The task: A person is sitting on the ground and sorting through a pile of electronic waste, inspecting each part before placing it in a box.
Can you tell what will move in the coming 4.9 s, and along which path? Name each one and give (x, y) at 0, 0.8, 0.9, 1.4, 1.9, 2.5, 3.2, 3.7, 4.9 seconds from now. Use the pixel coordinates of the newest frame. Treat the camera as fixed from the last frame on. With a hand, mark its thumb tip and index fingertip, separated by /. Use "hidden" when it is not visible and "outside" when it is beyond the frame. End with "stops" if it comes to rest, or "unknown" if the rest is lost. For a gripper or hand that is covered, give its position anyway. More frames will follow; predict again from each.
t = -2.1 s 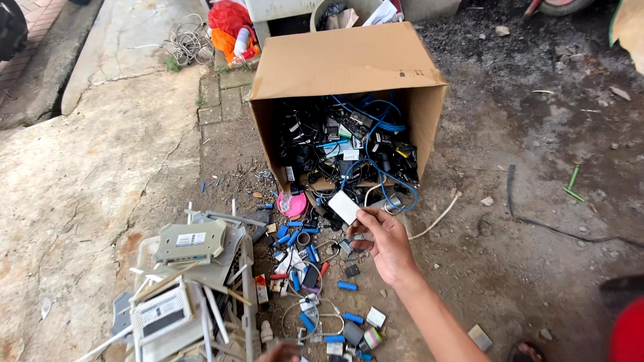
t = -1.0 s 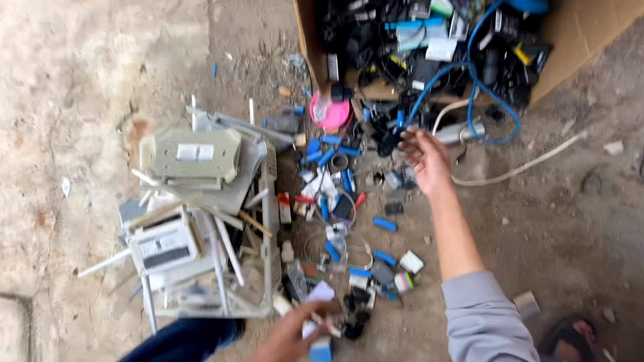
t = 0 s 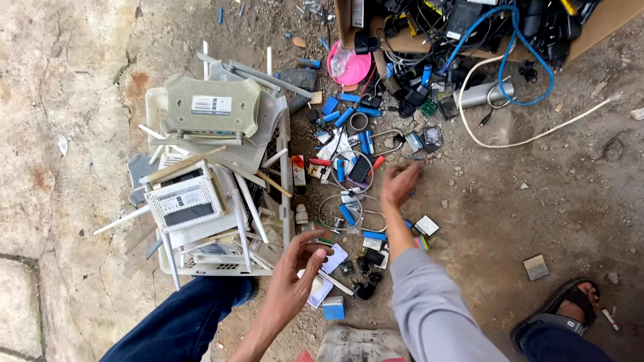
flat blue and silver battery: (414, 142) (416, 143) (415, 144) (504, 234) (543, 252) (570, 264) (595, 279) (612, 289) (634, 292)
left hand: (323, 251)/(327, 235) (331, 239)/(334, 226) (333, 242)/(335, 225) (496, 258)/(494, 222) (534, 277)/(535, 246) (584, 294)/(588, 264) (606, 316)/(620, 295) (628, 335)/(636, 307) outside
right hand: (399, 168)/(409, 163) (421, 145)/(419, 140) (420, 149)/(418, 140) (523, 266)/(531, 236) (555, 282)/(568, 257) (558, 287)/(563, 268) (576, 301)/(590, 283) (589, 312)/(607, 288) (639, 323)/(641, 292)

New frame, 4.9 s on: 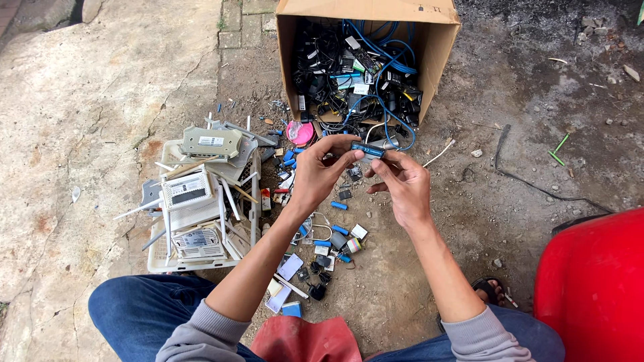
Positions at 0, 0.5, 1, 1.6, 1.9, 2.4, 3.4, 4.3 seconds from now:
flat blue and silver battery: (367, 150) (364, 153) (360, 141) (354, 92) hidden hidden hidden hidden
black power adapter with cord: (338, 148) (338, 148) (338, 148) (338, 148) (338, 148) (338, 148) (337, 148) (335, 168)
left hand: (361, 152)/(358, 137) (360, 159)/(353, 134) (319, 195)/(316, 173) (290, 228)/(291, 222) (284, 228)/(287, 218) (286, 228)/(290, 220) (282, 234)/(287, 229) (297, 209)/(303, 208)
right hand: (372, 161)/(374, 153) (373, 159)/(375, 151) (370, 147)/(370, 145) (360, 97)/(359, 96) (365, 73)/(363, 72) (360, 180)/(358, 176) (336, 164)/(347, 148) (341, 177)/(344, 171)

